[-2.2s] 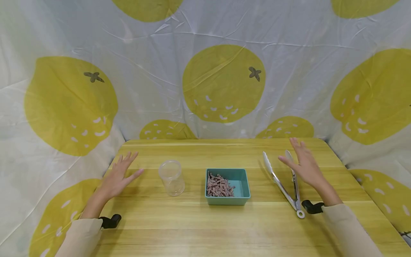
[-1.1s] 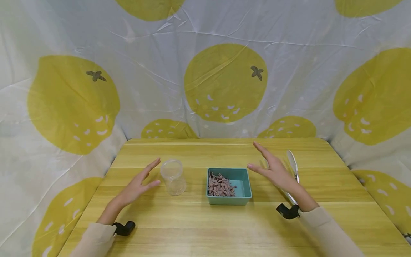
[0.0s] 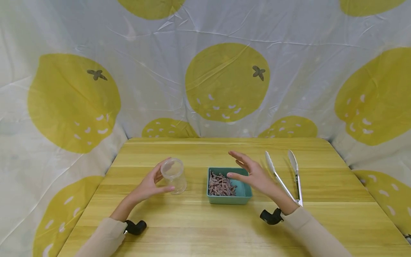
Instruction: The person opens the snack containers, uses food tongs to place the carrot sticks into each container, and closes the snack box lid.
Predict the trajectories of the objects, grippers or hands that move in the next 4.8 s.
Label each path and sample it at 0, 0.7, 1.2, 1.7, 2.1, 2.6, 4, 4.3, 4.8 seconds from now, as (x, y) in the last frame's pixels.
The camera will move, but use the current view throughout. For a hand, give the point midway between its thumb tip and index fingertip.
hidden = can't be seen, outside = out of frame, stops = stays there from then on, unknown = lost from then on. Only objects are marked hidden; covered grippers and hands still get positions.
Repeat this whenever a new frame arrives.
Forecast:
clear plastic jar: (175, 178) (175, 179) (175, 178) (180, 181) (189, 185) (198, 192) (205, 196) (205, 192) (204, 187)
round clear plastic lid: (172, 168) (172, 168) (174, 168) (183, 171) (193, 179) (205, 187) (215, 191) (218, 187) (218, 181)
left hand: (167, 174) (171, 174) (172, 174) (180, 178) (189, 185) (200, 194) (208, 199) (206, 195) (206, 189)
right hand: (225, 163) (220, 168) (220, 169) (219, 173) (215, 177) (210, 187) (209, 193) (211, 188) (212, 183)

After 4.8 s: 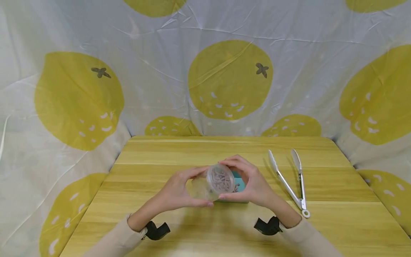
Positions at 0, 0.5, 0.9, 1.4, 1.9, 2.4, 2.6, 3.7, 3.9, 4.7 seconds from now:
clear plastic jar: (207, 185) (207, 180) (208, 177) (209, 176) (209, 176) (211, 171) (210, 170) (209, 171) (209, 170) (210, 174)
round clear plastic lid: (221, 179) (221, 173) (221, 170) (222, 170) (222, 169) (220, 161) stops
left hand: (208, 187) (208, 181) (208, 178) (209, 177) (209, 177) (210, 170) (210, 170) (208, 172) (207, 169) (208, 173)
right hand: (215, 181) (216, 175) (216, 172) (217, 172) (217, 171) (216, 162) stops

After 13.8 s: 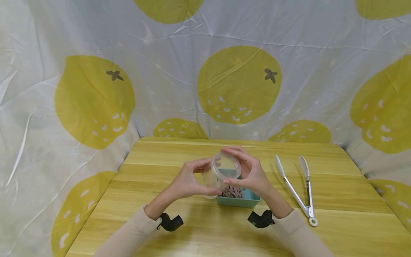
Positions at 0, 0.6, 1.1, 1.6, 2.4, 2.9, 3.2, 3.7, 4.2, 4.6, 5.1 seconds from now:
clear plastic jar: (217, 176) (216, 174) (216, 179) (215, 175) (216, 175) (215, 175) (213, 174) (209, 172) (203, 169) (199, 168) (197, 166)
round clear plastic lid: (226, 166) (225, 165) (225, 168) (224, 165) (225, 164) (225, 164) (227, 162) (229, 164) (227, 174) (220, 188) (210, 206)
left hand: (215, 176) (213, 174) (215, 179) (213, 175) (214, 175) (212, 175) (211, 174) (207, 171) (201, 167) (197, 165) (194, 164)
right hand: (219, 165) (221, 165) (220, 169) (221, 165) (219, 164) (219, 163) (220, 162) (223, 162) (221, 174) (214, 189) (205, 208)

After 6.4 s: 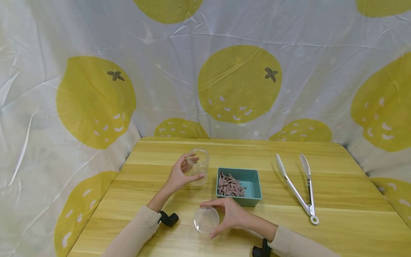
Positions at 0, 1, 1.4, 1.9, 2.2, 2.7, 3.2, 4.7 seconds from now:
clear plastic jar: (197, 167) (198, 171) (199, 172) (199, 174) (199, 175) (199, 175) (199, 175) hidden
round clear plastic lid: (206, 220) (206, 225) (207, 226) stops
left hand: (194, 165) (195, 168) (195, 169) (195, 173) stops
right hand: (201, 221) (201, 228) (201, 229) (202, 229) (202, 230) (202, 230) (202, 230) (250, 180)

